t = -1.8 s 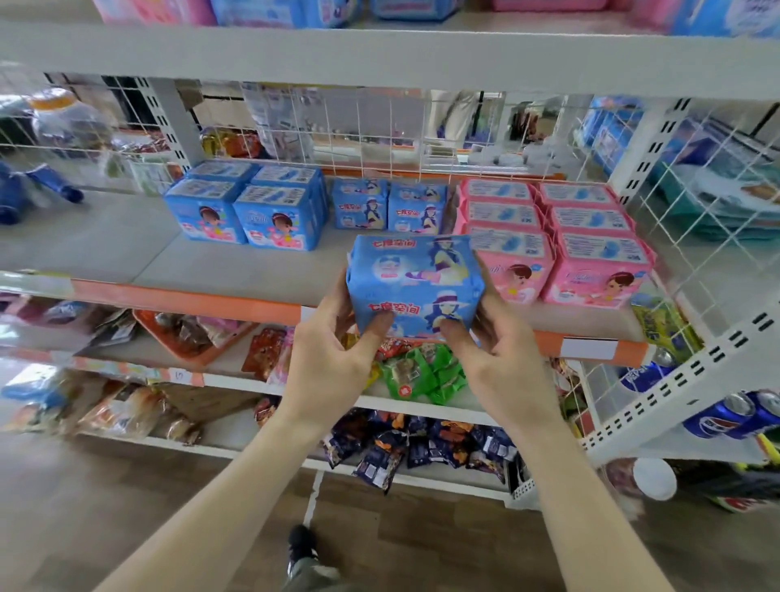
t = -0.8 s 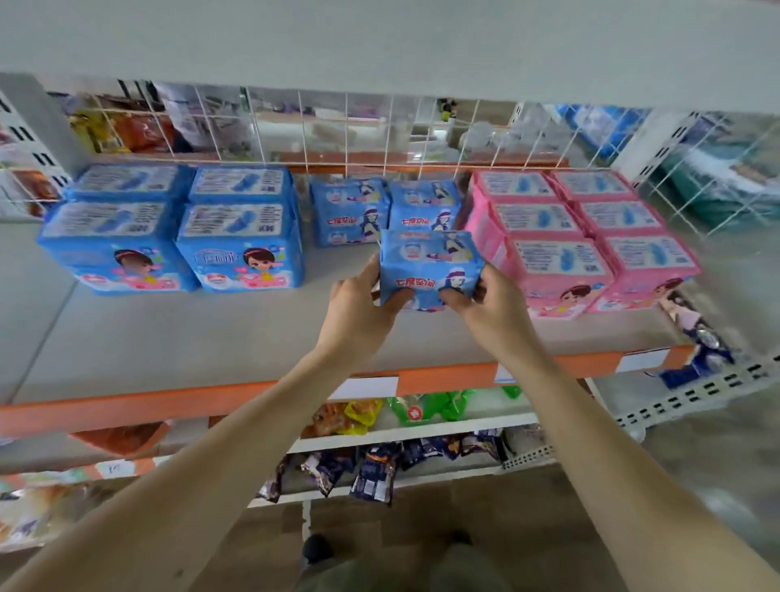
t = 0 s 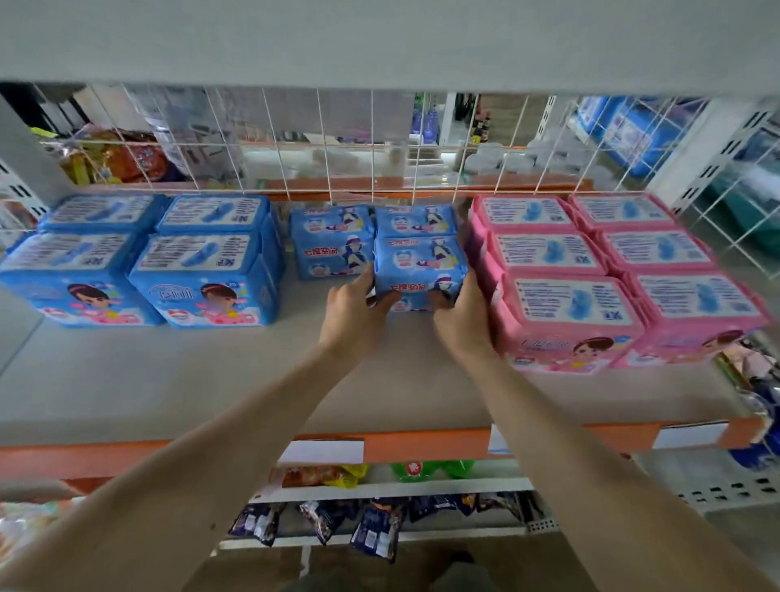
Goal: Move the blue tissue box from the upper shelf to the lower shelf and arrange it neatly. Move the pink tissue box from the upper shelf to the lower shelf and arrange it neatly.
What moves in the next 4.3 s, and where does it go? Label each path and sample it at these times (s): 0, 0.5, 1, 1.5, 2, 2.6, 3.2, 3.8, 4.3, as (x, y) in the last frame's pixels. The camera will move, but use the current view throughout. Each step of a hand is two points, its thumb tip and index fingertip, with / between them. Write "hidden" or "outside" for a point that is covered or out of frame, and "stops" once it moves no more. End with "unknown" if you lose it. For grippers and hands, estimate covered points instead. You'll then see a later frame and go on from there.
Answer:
left hand: (395, 293)/(384, 270) (393, 287)/(381, 264) (377, 323)/(358, 287) (325, 385)/(320, 332) (227, 585)/(213, 421) unknown
right hand: (437, 304)/(451, 262) (436, 295)/(455, 263) (422, 301)/(455, 280) (357, 381)/(421, 318) outside/(428, 409) unknown

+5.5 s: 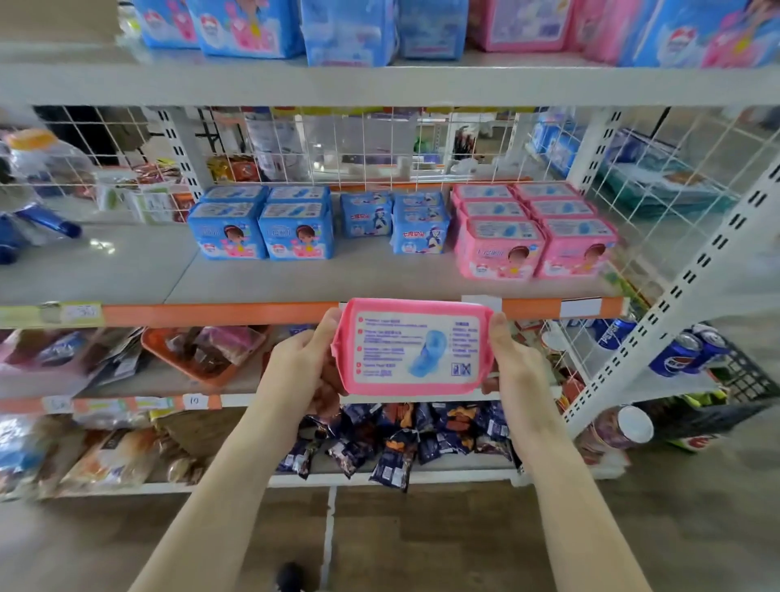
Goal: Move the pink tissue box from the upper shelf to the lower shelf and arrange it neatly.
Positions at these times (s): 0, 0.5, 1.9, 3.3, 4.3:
pink tissue pack with cartoon girl: (414, 347) (459, 338) (495, 328) (571, 279) (595, 265)
left hand: (338, 303)/(348, 355) (406, 386)/(385, 355) (461, 345)/(444, 307) (553, 292)/(543, 291) (582, 294)/(565, 279)
right hand: (503, 319)/(449, 360) (568, 322)/(491, 345) (546, 345)/(534, 318) (576, 290)/(591, 270) (600, 282)/(617, 255)

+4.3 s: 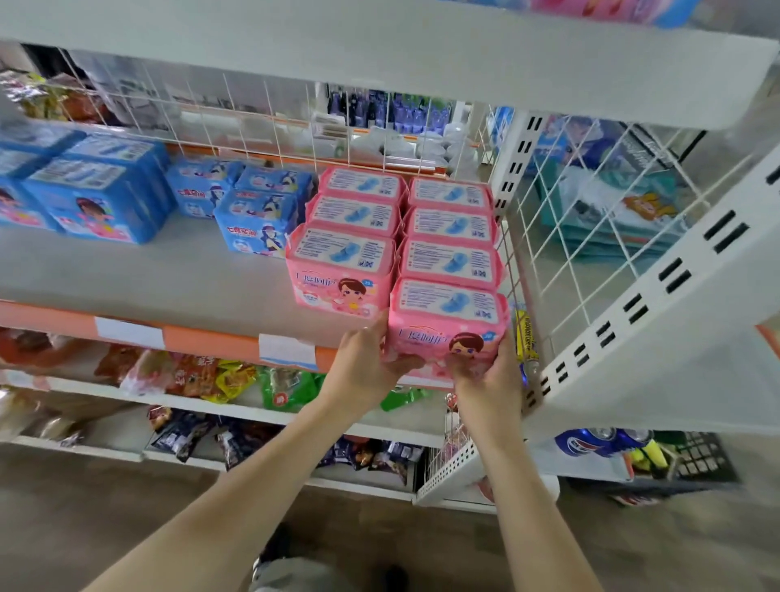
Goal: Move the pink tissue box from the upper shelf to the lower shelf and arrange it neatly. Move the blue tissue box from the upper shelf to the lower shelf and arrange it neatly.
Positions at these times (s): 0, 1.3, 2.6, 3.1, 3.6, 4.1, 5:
left hand: (420, 363)/(405, 335) (404, 356)/(375, 307) outside outside outside outside outside
right hand: (443, 353)/(475, 318) (444, 344)/(518, 298) outside outside outside outside outside

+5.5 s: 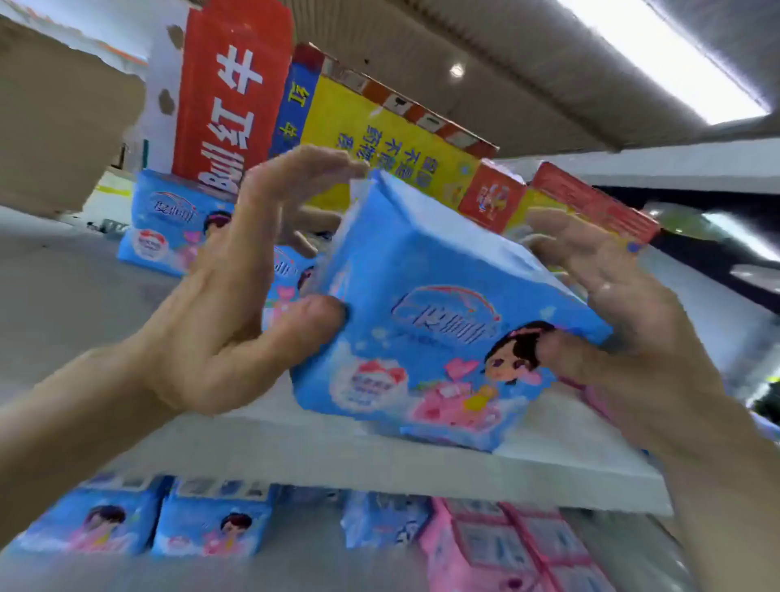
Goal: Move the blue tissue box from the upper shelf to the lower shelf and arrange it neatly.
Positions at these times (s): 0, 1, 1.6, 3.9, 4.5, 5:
blue tissue pack with cartoon girl: (439, 323) outside outside outside outside outside
left hand: (350, 291)/(350, 176) outside outside outside outside/(47, 587) outside/(7, 587)
right hand: (524, 344)/(519, 253) (503, 564)/(496, 449) outside outside outside/(216, 538) outside/(161, 554)

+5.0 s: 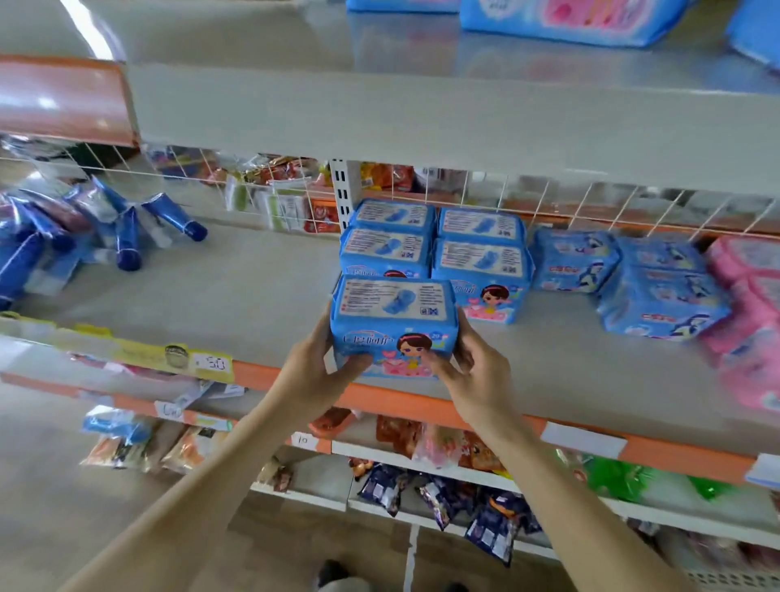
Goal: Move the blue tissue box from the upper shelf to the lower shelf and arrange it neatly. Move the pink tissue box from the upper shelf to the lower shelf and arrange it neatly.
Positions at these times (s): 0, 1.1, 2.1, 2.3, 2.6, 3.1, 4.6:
blue tissue pack with cartoon girl: (394, 323) (381, 302) stops
left hand: (366, 354)/(356, 306) (355, 324)/(345, 280) (342, 322)/(311, 279) (350, 344)/(344, 297) (381, 371)/(386, 318) (602, 414)/(594, 333) unknown
right hand: (419, 355)/(445, 302) (402, 328)/(426, 304) (404, 340)/(447, 298) (399, 359)/(440, 312) (405, 364)/(442, 312) (653, 430)/(695, 314) outside

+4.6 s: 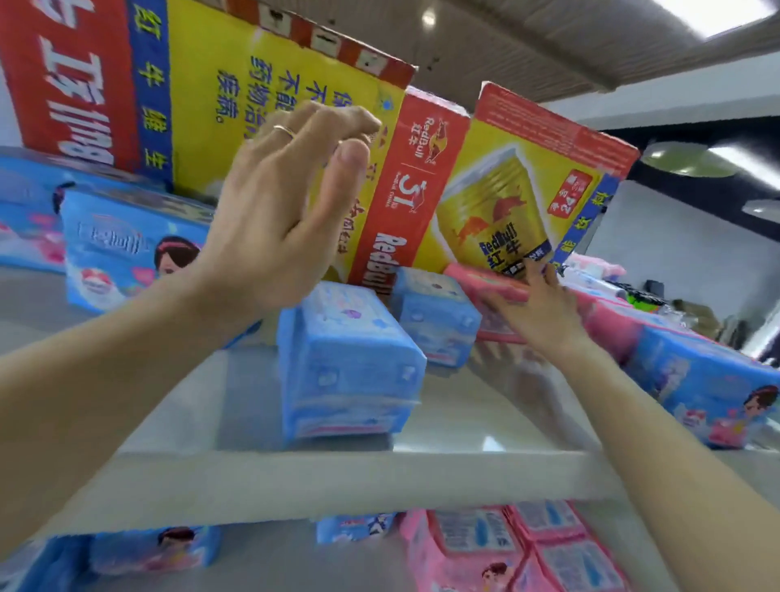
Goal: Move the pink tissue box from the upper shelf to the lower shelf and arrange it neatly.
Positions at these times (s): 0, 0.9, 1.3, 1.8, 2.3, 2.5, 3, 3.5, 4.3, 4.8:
pink tissue pack with cartoon girl: (494, 303) (544, 262) (688, 346) (741, 570) outside outside outside outside outside outside
left hand: (348, 135)/(368, 131) (365, 157)/(375, 142) outside/(647, 317) outside/(734, 581) outside outside outside outside outside outside
right hand: (481, 290)/(527, 261) (560, 270)/(590, 235) (647, 406)/(755, 334) outside outside outside outside outside outside outside

